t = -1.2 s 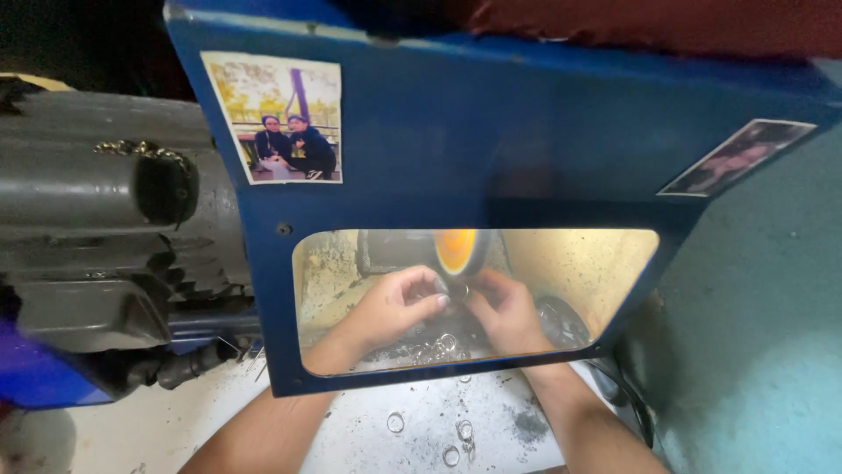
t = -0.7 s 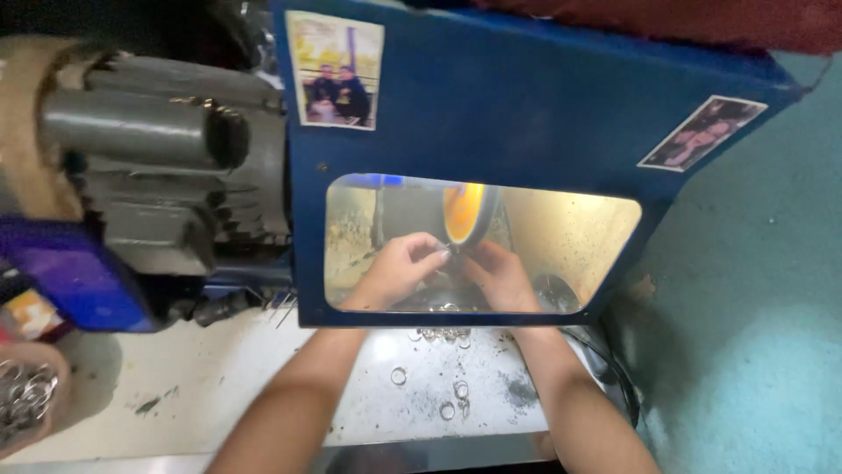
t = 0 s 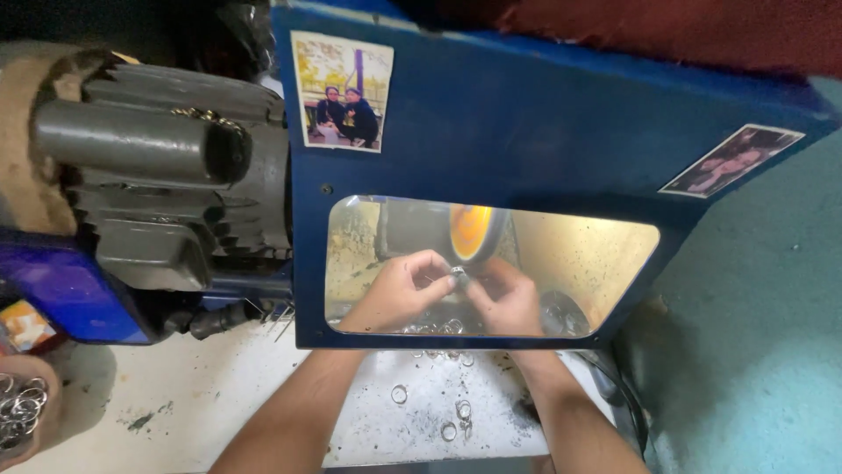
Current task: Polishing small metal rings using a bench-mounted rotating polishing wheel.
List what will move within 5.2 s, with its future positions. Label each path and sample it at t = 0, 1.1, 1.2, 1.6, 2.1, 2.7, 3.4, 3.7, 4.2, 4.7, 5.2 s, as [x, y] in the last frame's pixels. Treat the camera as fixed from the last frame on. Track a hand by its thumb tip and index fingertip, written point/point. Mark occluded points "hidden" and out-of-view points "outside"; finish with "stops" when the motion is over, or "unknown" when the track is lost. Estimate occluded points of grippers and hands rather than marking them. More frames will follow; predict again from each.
small silver ring: [458, 274] [458, 271] [464, 275] [470, 276] [463, 271] [470, 278] [467, 279] [471, 275] stops
left hand: [460, 280]/[455, 280] [457, 272]/[459, 278] [462, 280]/[461, 281] [462, 273]/[463, 271] [458, 266]/[462, 263] [466, 278]/[467, 266] [462, 286]/[461, 281] [463, 276]/[463, 281] [464, 270]/[461, 273] [469, 279]/[466, 279] [467, 271]/[465, 271]
right hand: [461, 278]/[466, 269] [463, 276]/[465, 270] [469, 286]/[470, 276] [471, 293]/[473, 281] [460, 272]/[465, 263] [467, 290]/[472, 280] [474, 291]/[471, 279] [472, 288]/[473, 275] [471, 280]/[476, 269] [473, 288]/[478, 282] [473, 283]/[478, 272]

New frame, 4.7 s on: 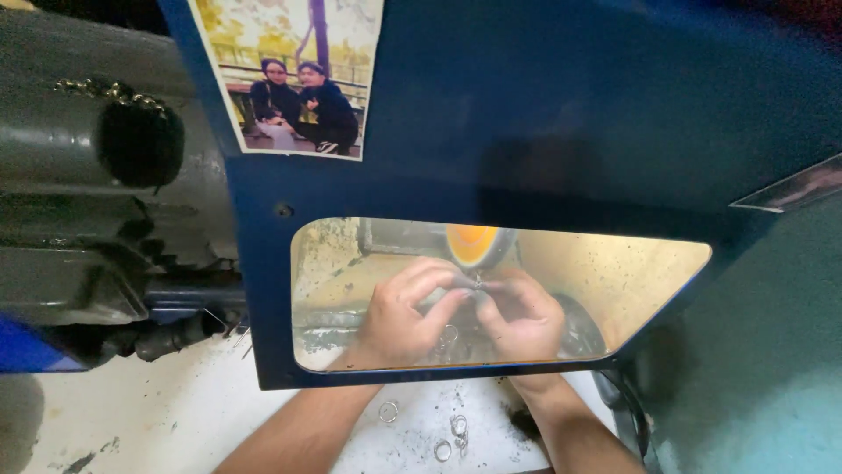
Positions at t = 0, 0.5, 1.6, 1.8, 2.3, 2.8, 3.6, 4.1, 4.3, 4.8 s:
left hand: [470, 290]/[467, 289] [467, 280]/[464, 279] [466, 281]/[459, 278] [488, 304]/[475, 291] [471, 298]/[466, 296] [472, 298]/[465, 295] [464, 277]/[459, 273] [465, 294]/[469, 285] [466, 299]/[467, 290] [466, 293]/[466, 279]
right hand: [471, 294]/[478, 286] [472, 287]/[478, 274] [476, 285]/[512, 298] [476, 295]/[511, 318] [472, 297]/[483, 288] [471, 299]/[477, 293] [468, 283]/[472, 271] [469, 295]/[481, 289] [468, 305]/[475, 301] [475, 281]/[476, 276]

